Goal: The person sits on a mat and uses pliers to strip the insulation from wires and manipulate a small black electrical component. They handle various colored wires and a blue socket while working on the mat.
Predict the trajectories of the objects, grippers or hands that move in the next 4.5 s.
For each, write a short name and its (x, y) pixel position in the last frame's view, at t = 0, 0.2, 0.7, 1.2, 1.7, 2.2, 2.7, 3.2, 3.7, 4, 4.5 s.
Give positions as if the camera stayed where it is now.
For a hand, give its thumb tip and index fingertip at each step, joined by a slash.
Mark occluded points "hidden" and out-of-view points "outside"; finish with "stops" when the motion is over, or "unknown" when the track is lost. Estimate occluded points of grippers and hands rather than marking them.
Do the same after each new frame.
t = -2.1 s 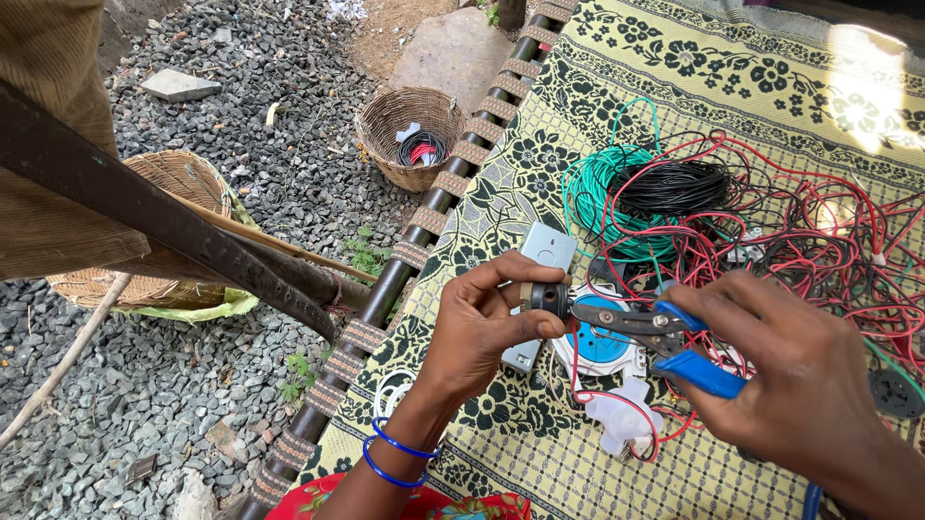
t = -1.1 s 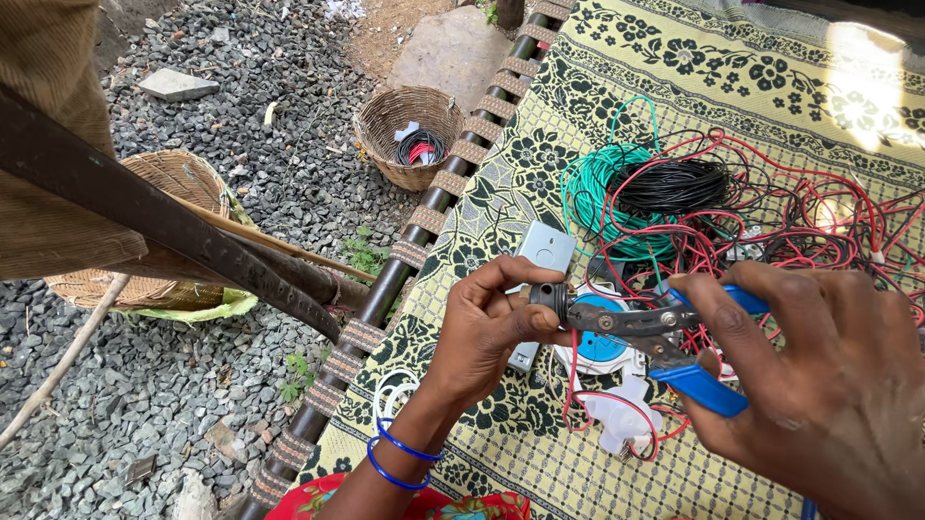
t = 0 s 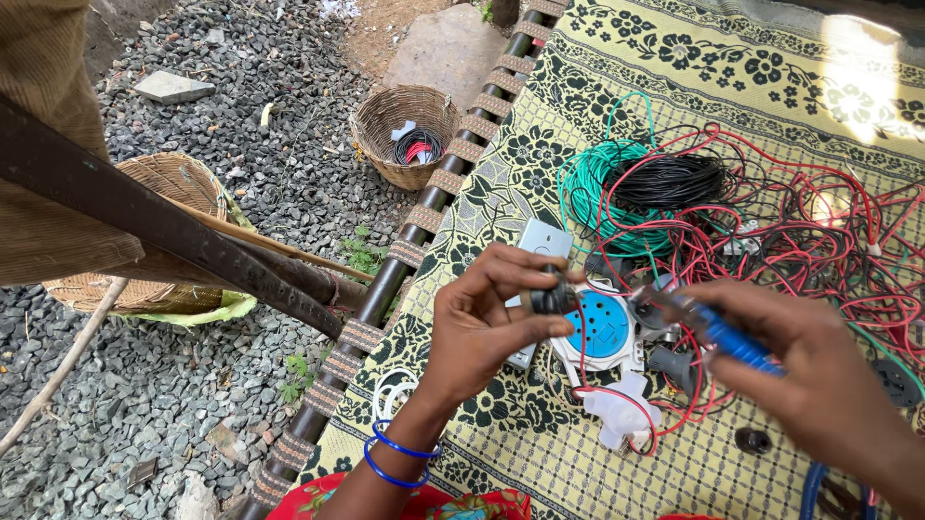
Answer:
blue-handled wire stripper pliers: (701, 321) (766, 298) (709, 463) (718, 427) stops
small round black electrical component with red lead: (552, 295) (551, 277) (546, 269) (559, 252) (565, 275) (519, 276) (312, 226) (541, 308) (571, 337) (569, 340) (556, 322)
loose green wire: (655, 272) hidden hidden hidden hidden hidden hidden (646, 264) (683, 274) (608, 305) (600, 287)
left hand: (563, 326)/(552, 285) (557, 303)/(551, 260) (548, 285)/(542, 254) (557, 269)/(547, 226) (546, 275)/(559, 253) (492, 262)/(522, 249) (270, 229)/(310, 201) (517, 282)/(545, 291) (564, 306)/(583, 312) (598, 317)/(606, 289) (584, 302)/(590, 295)
right hand: (707, 364)/(691, 306) (773, 349)/(750, 301) (706, 489)/(692, 424) (667, 446)/(703, 394) (799, 358)/(804, 361) (562, 347)/(557, 333) (603, 359)/(596, 357) (655, 249)/(653, 244) (703, 265)/(703, 247) (613, 318)/(602, 301) (605, 298)/(596, 278)

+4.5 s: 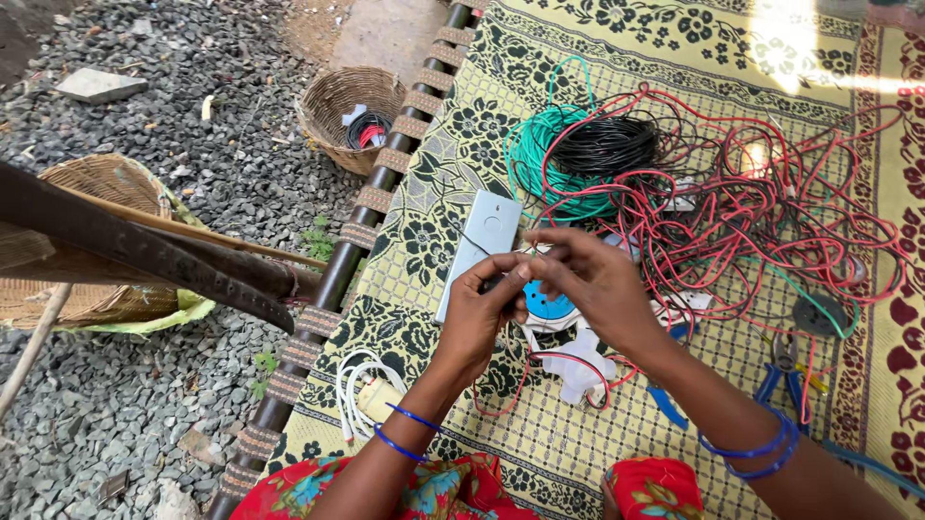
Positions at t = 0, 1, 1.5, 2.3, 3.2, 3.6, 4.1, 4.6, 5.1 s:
blue-handled wire stripper pliers: (662, 378) (687, 374) (593, 273) (554, 297) (570, 269) (575, 267) stops
small round black electrical component with red lead: (500, 292) (472, 279) (496, 287) hidden hidden hidden hidden hidden hidden
loose green wire: (532, 253) (515, 261) stops
left hand: (523, 270)/(531, 264) (481, 242)/(493, 239) (503, 254)/(519, 233) (518, 265)/(543, 268) (518, 268)/(532, 263) stops
right hand: (541, 264)/(533, 246) (697, 402)/(707, 396) (613, 301)/(620, 288) (539, 306)/(531, 280) (573, 295)/(576, 245) (582, 294)/(586, 229) (585, 297)/(592, 227) (583, 295)/(590, 229) (595, 297)/(593, 231)

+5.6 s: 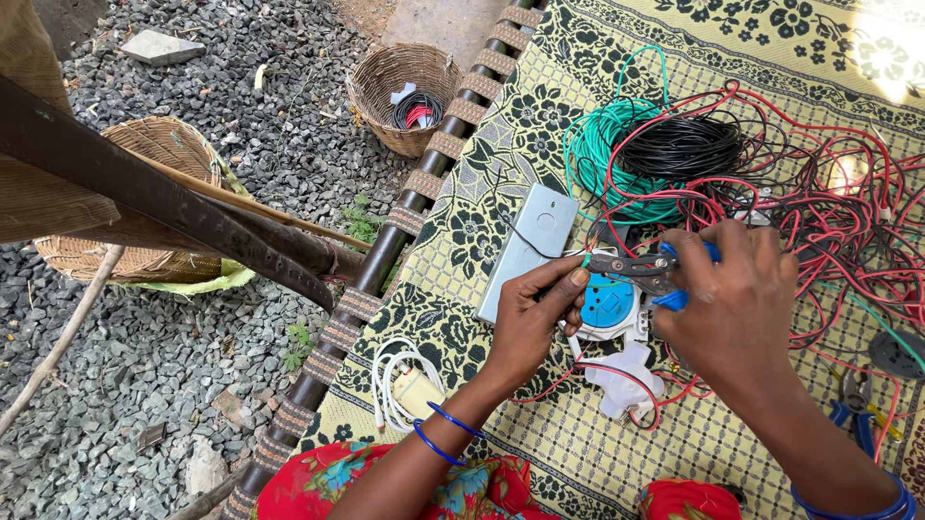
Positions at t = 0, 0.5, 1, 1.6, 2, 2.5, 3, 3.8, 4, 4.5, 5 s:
loose green wire: (585, 261) (584, 259) (583, 259) (589, 266) (587, 268) (589, 271) (596, 286) stops
left hand: (580, 278)/(594, 260) (579, 273)/(589, 260) (570, 266)/(584, 259) (583, 274)/(598, 285) (581, 276)/(595, 270) (587, 283)/(592, 271) (583, 282)/(581, 287) stops
right hand: (672, 292)/(670, 239) (664, 298)/(660, 244) (659, 298)/(668, 228) (675, 299)/(669, 222) (670, 307)/(656, 230) (670, 317)/(671, 239) (660, 313)/(663, 239) (670, 306)/(665, 229) (674, 304)/(665, 224) (667, 309)/(661, 219) (671, 307)/(664, 230)

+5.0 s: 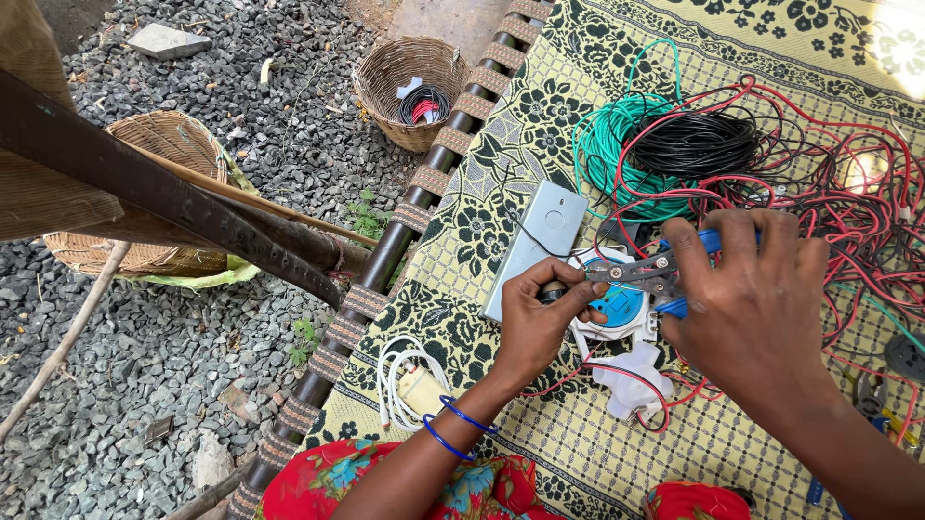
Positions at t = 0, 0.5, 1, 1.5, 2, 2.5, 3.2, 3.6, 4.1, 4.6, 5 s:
loose green wire: (608, 285) (609, 285) (609, 283) (599, 276) (595, 268) stops
left hand: (592, 285)/(589, 286) (595, 285)/(589, 285) (596, 285)/(590, 287) (601, 288)/(593, 291) (596, 279)/(604, 274) (593, 281)/(599, 274) (596, 282)/(597, 281) (595, 283)/(595, 284) (595, 284)/(600, 283) (597, 286)/(599, 283) (596, 284)/(606, 279)
right hand: (679, 304)/(672, 226) (679, 306)/(674, 223) (680, 306)/(674, 230) (694, 294)/(684, 234) (688, 300)/(680, 228) (686, 307)/(685, 224) (681, 312)/(684, 225) (681, 317)/(681, 224) (688, 309)/(681, 229) (699, 300)/(683, 228) (703, 299)/(683, 231)

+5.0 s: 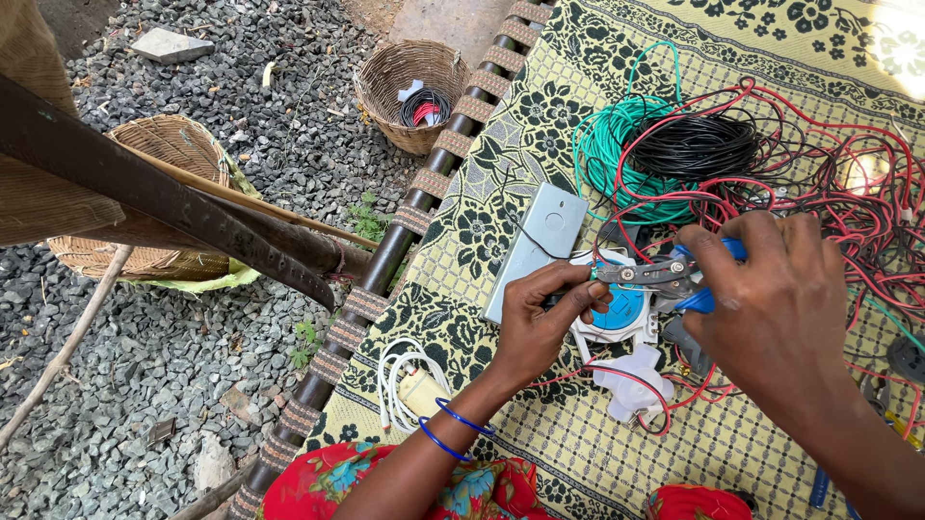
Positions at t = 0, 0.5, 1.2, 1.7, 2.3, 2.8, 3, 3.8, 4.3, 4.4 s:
loose green wire: (596, 272) (594, 271) (596, 272) (599, 278) (600, 297) (596, 286) (599, 288) (598, 292) (595, 278) (595, 274)
left hand: (596, 287)/(606, 282) (599, 284)/(614, 277) (597, 287)/(610, 283) (601, 293)/(610, 301) (599, 310)/(600, 311) (599, 299)/(608, 304) (602, 303)/(606, 308) (597, 309)/(595, 299) (601, 295)/(609, 278) (598, 291)/(611, 274)
right hand: (703, 301)/(683, 234) (692, 300)/(678, 229) (701, 294)/(684, 207) (713, 284)/(683, 204) (710, 254)/(679, 214) (717, 265)/(671, 199) (715, 254)/(678, 198) (691, 257)/(678, 210) (656, 317)/(684, 265) (675, 315)/(695, 253)

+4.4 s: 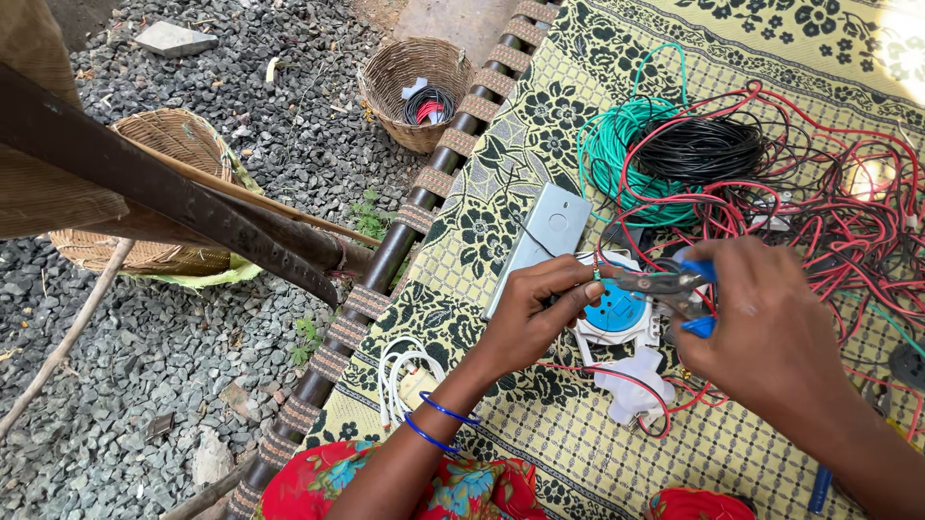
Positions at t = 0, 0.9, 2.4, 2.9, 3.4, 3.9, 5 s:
blue-handled wire stripper pliers: (678, 287) (671, 280) (670, 276) (663, 274) (661, 272) (662, 268) (623, 297)
left hand: (599, 291)/(612, 274) (598, 298)/(604, 286) (593, 294)/(599, 282) (590, 296)/(594, 285) (581, 298)/(590, 280) (588, 282)/(599, 265) (597, 283)/(597, 288)
right hand: (676, 316)/(697, 254) (701, 296)/(687, 233) (696, 270)/(684, 231) (672, 254)/(683, 248) (670, 245)/(682, 254) (663, 289)/(679, 242) (618, 332)/(638, 248)

